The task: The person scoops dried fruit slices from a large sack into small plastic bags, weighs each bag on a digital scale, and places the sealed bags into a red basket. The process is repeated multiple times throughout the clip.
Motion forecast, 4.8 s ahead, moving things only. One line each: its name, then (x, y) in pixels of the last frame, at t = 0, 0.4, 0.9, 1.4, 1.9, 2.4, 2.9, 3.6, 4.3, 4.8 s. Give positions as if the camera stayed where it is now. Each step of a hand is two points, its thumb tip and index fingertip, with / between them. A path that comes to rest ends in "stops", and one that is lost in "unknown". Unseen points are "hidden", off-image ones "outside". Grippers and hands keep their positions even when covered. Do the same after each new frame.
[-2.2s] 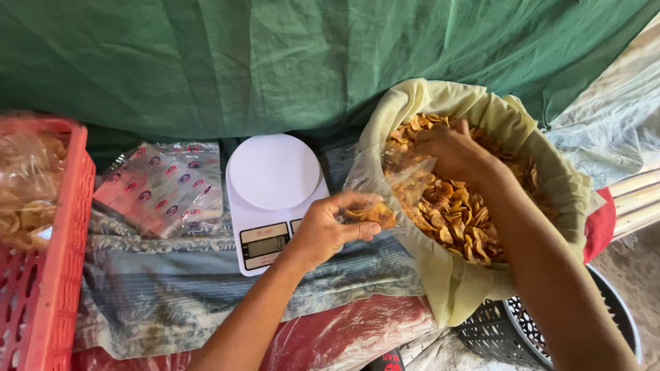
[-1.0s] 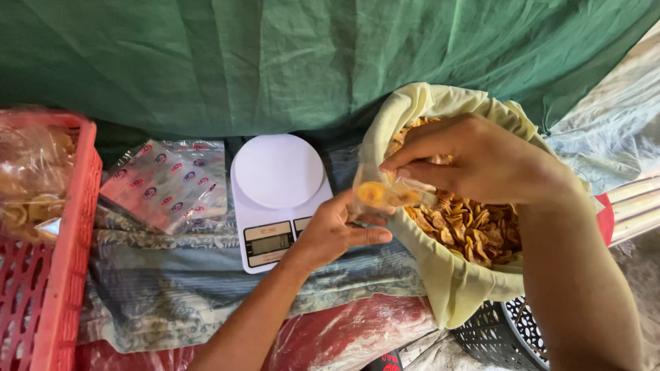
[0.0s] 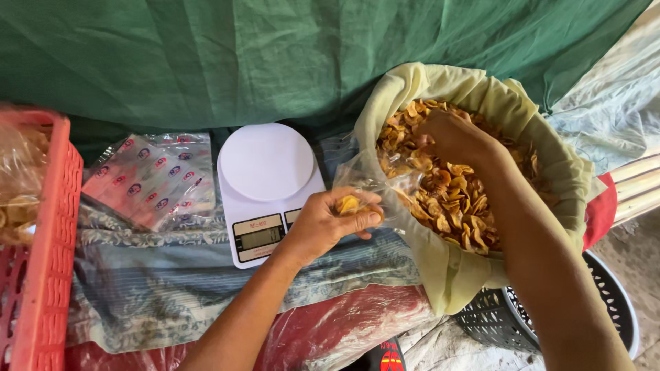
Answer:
left hand: (373, 217)/(379, 201) (375, 216)/(378, 196) (375, 216)/(377, 194) (369, 202)/(375, 190) (379, 221)/(379, 185) (373, 218)/(376, 183) (368, 212)/(370, 184) (365, 207)/(367, 182) (372, 214)/(371, 186) (373, 217)/(371, 188)
right hand: (423, 153)/(419, 144) (441, 137)/(440, 131) (385, 151)/(385, 141) (397, 196)/(381, 184) (413, 180)/(407, 164) (428, 137)/(421, 105) (424, 186)/(428, 179) (418, 193)/(414, 173) (427, 160)/(426, 143) (418, 160)/(409, 133)

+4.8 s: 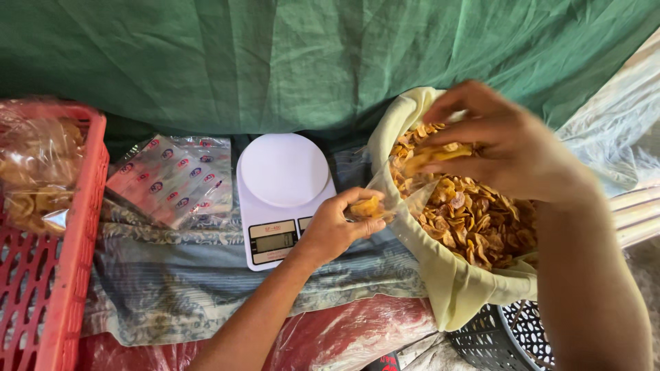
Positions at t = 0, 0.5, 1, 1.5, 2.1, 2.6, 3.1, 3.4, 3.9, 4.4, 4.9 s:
small clear plastic bag of dried fruit slices: (382, 196) (379, 201) (390, 201) (375, 198) (363, 182) (366, 184) (369, 186) (370, 190) (373, 198) (372, 198) (369, 193)
left hand: (384, 226)/(383, 199) (382, 226)/(379, 200) (387, 232)/(384, 194) (385, 225)/(380, 195) (367, 215)/(361, 184) (366, 215)/(367, 189) (373, 218)/(369, 188) (376, 221)/(372, 185) (378, 227)/(375, 193) (378, 223)/(366, 182) (376, 220)/(370, 187)
right hand: (433, 172)/(426, 148) (410, 210)/(379, 187) (426, 181)/(401, 161) (419, 199)/(411, 181) (411, 198)/(401, 179) (405, 194)/(407, 181) (402, 194)/(402, 182) (410, 178)/(410, 169) (414, 184)/(399, 169) (411, 196)/(397, 185) (414, 178)/(405, 165)

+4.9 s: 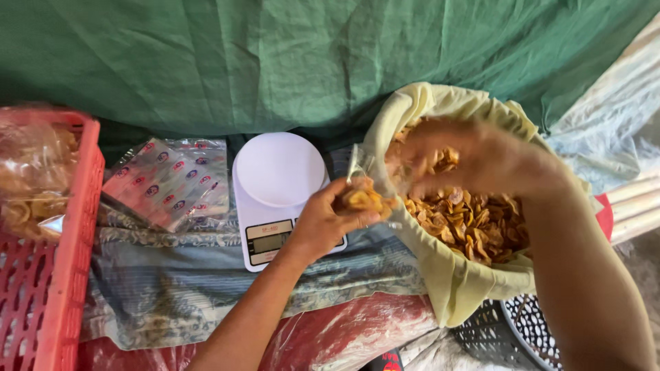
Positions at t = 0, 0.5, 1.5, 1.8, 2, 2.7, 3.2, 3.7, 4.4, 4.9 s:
small clear plastic bag of dried fruit slices: (368, 192) (369, 187) (370, 192) (365, 193) (374, 190) (360, 180) (350, 177) (356, 181) (360, 186) (363, 189)
left hand: (376, 218)/(369, 185) (378, 219)/(369, 176) (377, 220)/(363, 171) (374, 217)/(363, 171) (372, 216)/(363, 166) (370, 214)/(366, 186) (363, 207)/(356, 184) (362, 210)/(355, 183) (369, 214)/(362, 185) (370, 216)/(359, 182)
right hand: (412, 176)/(403, 163) (417, 185)/(415, 178) (420, 177)/(406, 164) (411, 205)/(392, 188) (415, 194)/(414, 185) (424, 136)/(417, 118) (407, 158)/(404, 144) (417, 158)/(419, 146) (390, 185)/(389, 162) (399, 179)/(391, 169)

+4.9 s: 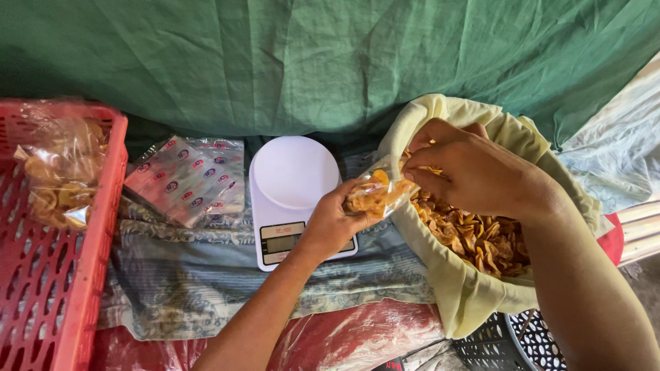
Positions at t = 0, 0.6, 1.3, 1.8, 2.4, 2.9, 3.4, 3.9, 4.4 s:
small clear plastic bag of dried fruit slices: (375, 192) (375, 188) (380, 190) (327, 146) (289, 163) stops
left hand: (381, 218)/(372, 184) (384, 221)/(381, 193) (362, 194)/(353, 155) (281, 151)/(258, 123) (247, 168)/(239, 149) (255, 169)/(253, 155) (260, 169)/(259, 157) (267, 171)/(268, 158) (262, 171)/(263, 158)
right hand: (414, 182)/(406, 172) (404, 193)/(405, 184) (408, 175)/(410, 165) (345, 133)/(345, 125) (318, 181)/(315, 182) (361, 171)/(353, 159) (362, 145)/(359, 136) (427, 194)/(431, 176) (429, 177)/(431, 171)

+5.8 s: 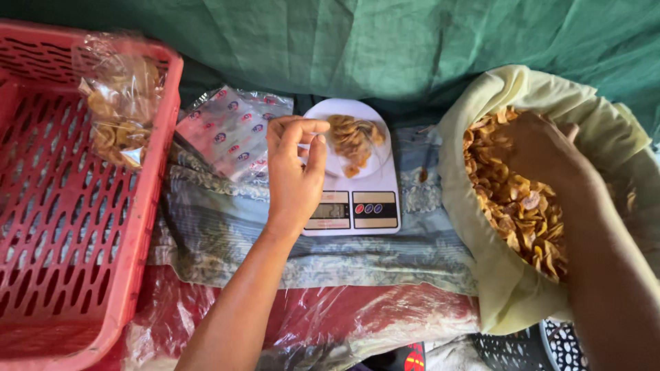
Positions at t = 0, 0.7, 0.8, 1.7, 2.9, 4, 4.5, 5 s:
small clear plastic bag of dried fruit slices: (356, 139) (356, 139) (356, 139) (373, 154) outside (91, 162) stops
left hand: (321, 138)/(324, 126) (356, 161)/(344, 124) (367, 187)/(380, 145) (362, 127)/(347, 122) (228, 161)/(204, 157) (212, 135)/(191, 127) (231, 144)/(226, 137) (203, 117)/(177, 99)
right hand: (489, 152)/(497, 131) (499, 119)/(509, 120) (499, 155)/(468, 112) (413, 145)/(420, 130) (21, 140)/(15, 92) (259, 152)/(238, 137) (267, 146)/(258, 146) (259, 158)/(263, 148)

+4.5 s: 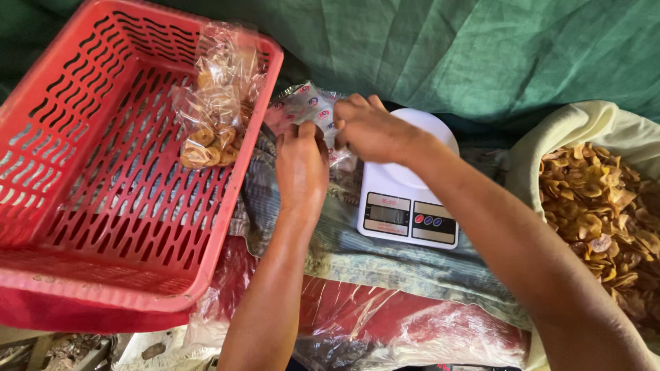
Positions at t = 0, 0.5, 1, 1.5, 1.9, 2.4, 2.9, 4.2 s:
small empty clear plastic bag: hidden (329, 135) (424, 99) (465, 220) (513, 209) (480, 191) (482, 185) (491, 190)
left hand: (318, 141)/(315, 134) (309, 113)/(292, 93) (376, 152)/(379, 140) (470, 195)/(461, 188) (511, 166)/(486, 169) (482, 159)/(462, 169) (479, 166)/(458, 173) (489, 196)/(481, 173)
right hand: (349, 149)/(340, 147) (344, 157)/(348, 149) (465, 101)/(461, 103) (537, 163)/(526, 110) (506, 159)/(512, 173) (491, 161)/(511, 167) (491, 160)/(496, 166) (494, 218)/(491, 189)

